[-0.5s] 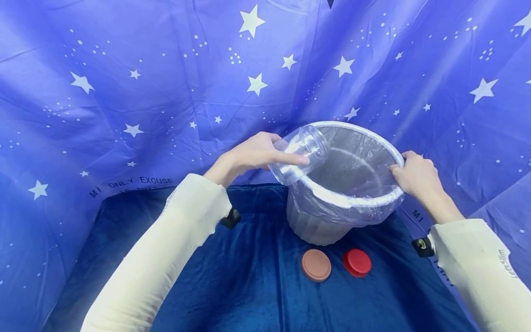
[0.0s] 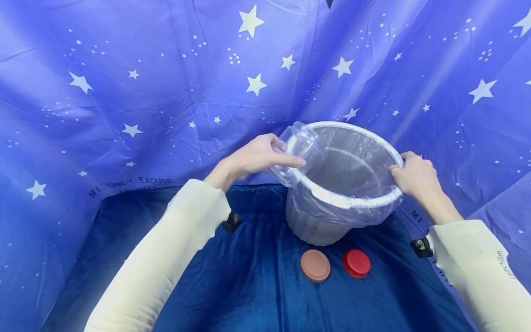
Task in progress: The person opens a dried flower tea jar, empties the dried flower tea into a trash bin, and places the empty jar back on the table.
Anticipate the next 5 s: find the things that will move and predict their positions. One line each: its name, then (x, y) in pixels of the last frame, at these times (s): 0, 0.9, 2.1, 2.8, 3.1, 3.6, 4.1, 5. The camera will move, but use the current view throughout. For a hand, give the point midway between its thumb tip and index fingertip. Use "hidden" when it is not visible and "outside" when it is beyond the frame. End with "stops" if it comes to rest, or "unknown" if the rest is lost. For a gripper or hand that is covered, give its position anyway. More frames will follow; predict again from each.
clear plastic jar: (294, 155) (274, 144) (239, 154) (234, 176) (232, 191) (230, 206) (229, 219) (231, 233)
left hand: (299, 155) (279, 144) (247, 153) (241, 178) (238, 192) (237, 207) (237, 221) (237, 235)

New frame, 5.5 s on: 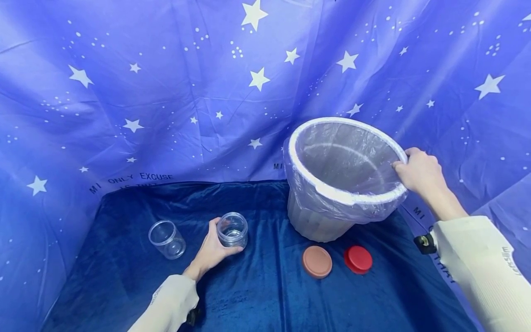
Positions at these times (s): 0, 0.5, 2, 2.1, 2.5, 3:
left hand: (238, 234) (237, 235) (233, 220) (232, 217) (220, 199) (207, 182)

